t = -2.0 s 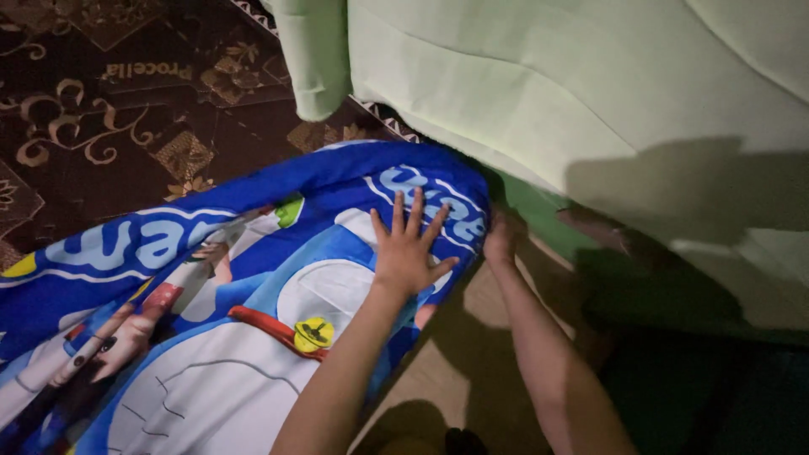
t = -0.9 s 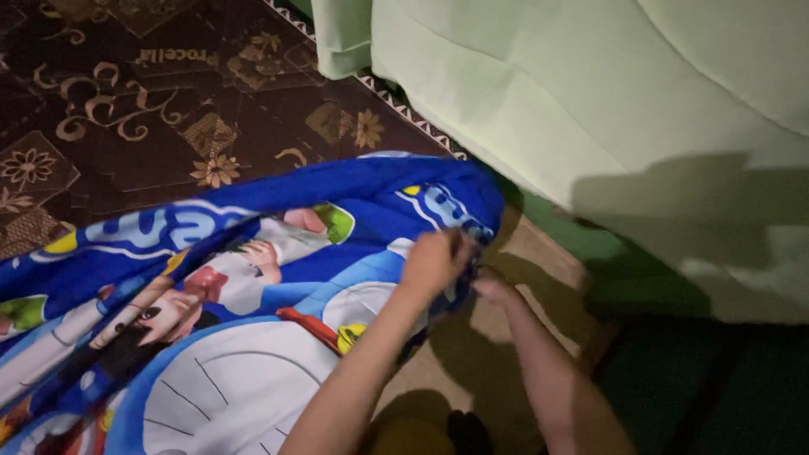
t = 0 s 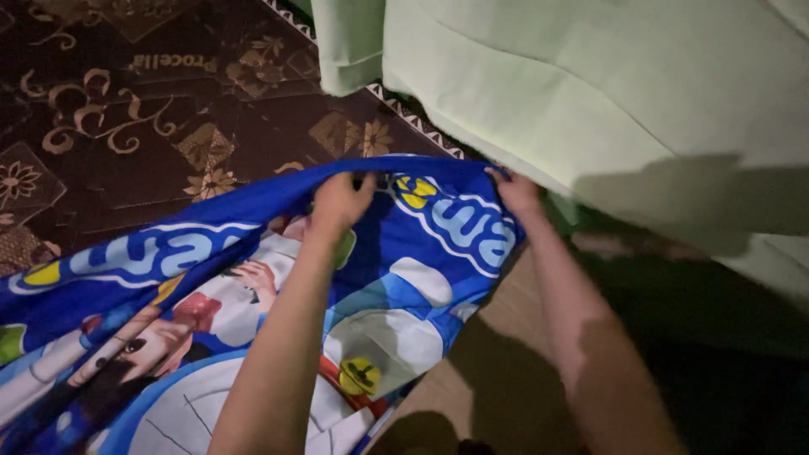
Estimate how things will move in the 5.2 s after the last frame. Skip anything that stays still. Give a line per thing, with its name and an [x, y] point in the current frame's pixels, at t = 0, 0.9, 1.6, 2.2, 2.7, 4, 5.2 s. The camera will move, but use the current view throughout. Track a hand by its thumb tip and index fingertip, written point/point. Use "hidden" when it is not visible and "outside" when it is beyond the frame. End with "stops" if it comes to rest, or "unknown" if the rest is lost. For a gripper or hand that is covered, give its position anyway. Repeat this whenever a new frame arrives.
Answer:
blue cartoon bed sheet with black edge: [240, 316] [242, 310] [183, 352] outside stops
left hand: [379, 174]/[366, 166] [426, 197]/[414, 157] [388, 225]/[378, 191] [191, 425]/[172, 387] unknown
right hand: [485, 171]/[495, 163] [497, 156]/[505, 146] [464, 162]/[466, 145] [296, 233]/[286, 202] unknown

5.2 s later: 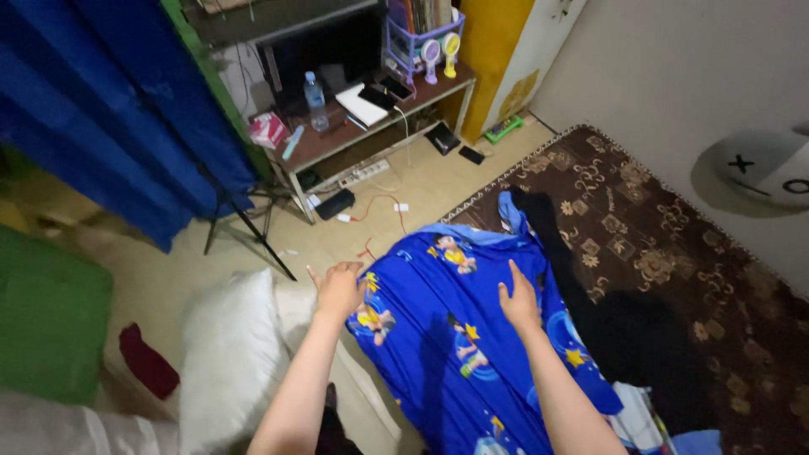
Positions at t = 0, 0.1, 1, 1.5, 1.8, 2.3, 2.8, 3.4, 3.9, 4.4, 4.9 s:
left hand: [365, 284]/[361, 265] [347, 265]/[346, 248] [337, 143]/[342, 128] [396, 121]/[405, 113] [440, 113]/[449, 108] [481, 71]/[498, 60] [527, 60]/[542, 52] [602, 67]/[619, 63] [657, 64]/[672, 60] [720, 5]/outside outside
right hand: [500, 284]/[513, 257] [483, 271]/[494, 247] [451, 200]/[460, 190] [484, 184]/[496, 176] [506, 205]/[518, 200] [528, 156]/[552, 152] [561, 151]/[583, 150] [622, 158]/[638, 160] [683, 116]/[704, 121] [773, 9]/[781, 11] outside

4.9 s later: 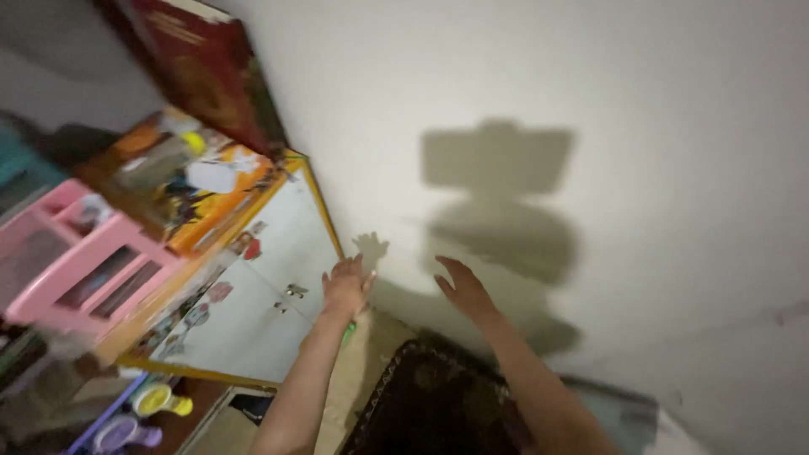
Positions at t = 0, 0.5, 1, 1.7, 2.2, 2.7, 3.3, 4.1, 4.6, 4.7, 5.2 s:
left hand: [373, 274]/[357, 253] [381, 398]/[342, 393] outside outside outside outside outside outside outside outside outside
right hand: [436, 274]/[438, 255] [436, 310]/[421, 293] [481, 428]/[456, 411] outside outside outside outside outside outside outside outside

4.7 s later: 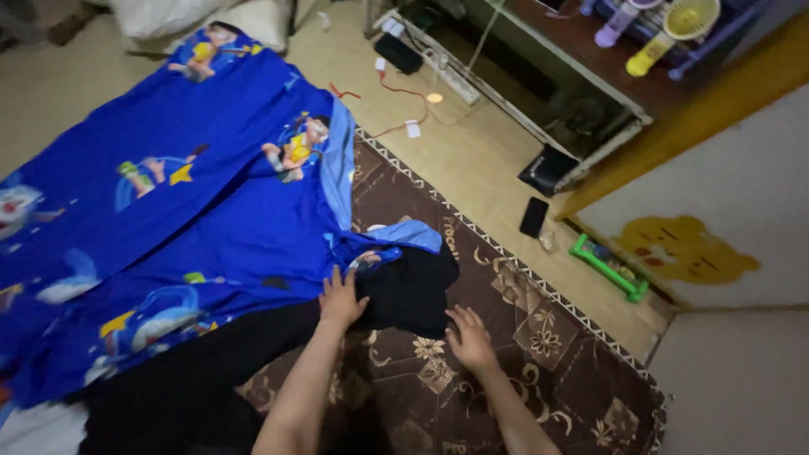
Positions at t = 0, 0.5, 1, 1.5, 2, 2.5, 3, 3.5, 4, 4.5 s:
blue cartoon bed sheet with black edge: [152, 253] [194, 260] [184, 275] [199, 257] [219, 252] [310, 292] [368, 284] [371, 289] [404, 308] [454, 324]
left hand: [367, 300]/[351, 266] [410, 338]/[413, 332] [438, 351]/[435, 338] [381, 360]/[385, 322] [439, 349]/[453, 335] [530, 385]/[539, 373] [534, 388]/[526, 376] [529, 349]/[524, 346] outside/[572, 419] outside/[585, 414]
right hand: [448, 331]/[449, 310] [471, 335]/[480, 319] [457, 320]/[483, 310] [420, 328]/[447, 275] [486, 292]/[485, 290] [581, 307]/[593, 302] [618, 335]/[605, 321] [605, 333]/[580, 338] [649, 379]/[633, 378] [656, 413]/[663, 395]

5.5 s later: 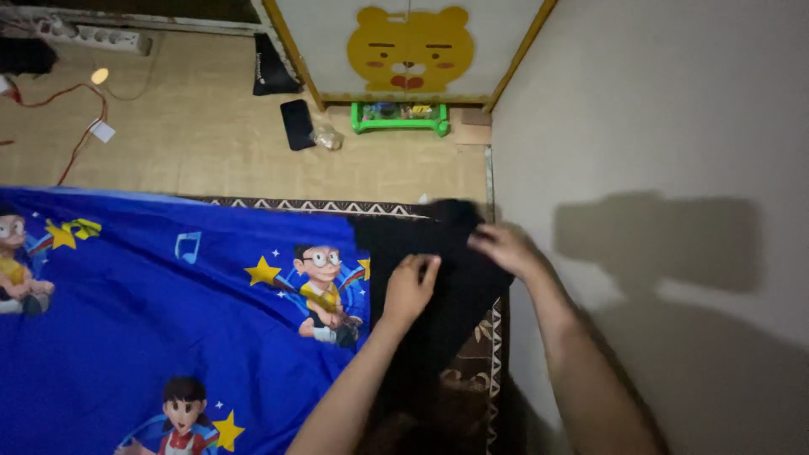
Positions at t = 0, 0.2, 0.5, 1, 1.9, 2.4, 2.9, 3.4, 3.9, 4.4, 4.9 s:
blue cartoon bed sheet with black edge: [202, 329] [199, 326] [195, 328] [185, 333] [101, 372] [86, 372] [201, 314] [255, 292] [259, 287] [260, 286] [245, 294]
silver safety pin: hidden hidden [479, 235] [469, 234] [355, 272] [230, 311] [239, 301] stops
left hand: [436, 261]/[432, 260] [428, 252]/[410, 261] [374, 269]/[366, 274] [400, 299]/[371, 281] [345, 295]/[348, 292] [255, 323]/[228, 319] [379, 262]/[376, 233] [412, 248]/[405, 211] [413, 245]/[406, 202] [397, 259]/[396, 220] [426, 346]/[405, 329]
right hand: [470, 242]/[475, 231] [456, 281]/[453, 274] [476, 237]/[485, 234] [465, 243]/[472, 246] [352, 277]/[353, 286] [402, 283]/[409, 238] [505, 198]/[500, 189] [495, 215]/[492, 209] [497, 222]/[492, 216] [487, 242]/[482, 247] [501, 284]/[496, 281]

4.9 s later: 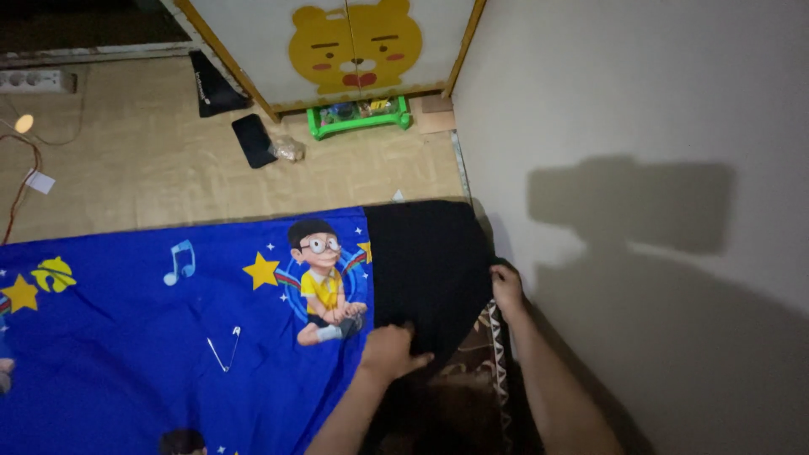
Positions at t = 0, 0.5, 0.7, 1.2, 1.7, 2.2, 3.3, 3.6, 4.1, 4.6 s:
blue cartoon bed sheet with black edge: [234, 335] [241, 356] [243, 356] [251, 338] [252, 326] [252, 323] [255, 321] [245, 329] [137, 395] [137, 395]
silver safety pin: [224, 350] [224, 350] [224, 350] [224, 350] [224, 350] [224, 350] [224, 350] [224, 350] [239, 333] [222, 376]
left hand: [431, 354]/[407, 340] [483, 382]/[482, 374] [482, 381]/[477, 367] [374, 281]/[358, 250] [377, 253]/[366, 217] [374, 253]/[354, 203] [380, 276]/[353, 212] [357, 276]/[330, 232] [256, 345]/[224, 334] [235, 381]/[230, 380]
right hand: [494, 273]/[488, 271] [499, 260]/[502, 260] [511, 264]/[508, 258] [496, 230]/[497, 231] [475, 208]/[484, 210] [468, 195]/[458, 199] [456, 212]/[457, 198] [470, 200]/[469, 201] [362, 252]/[359, 245] [313, 323]/[304, 318]

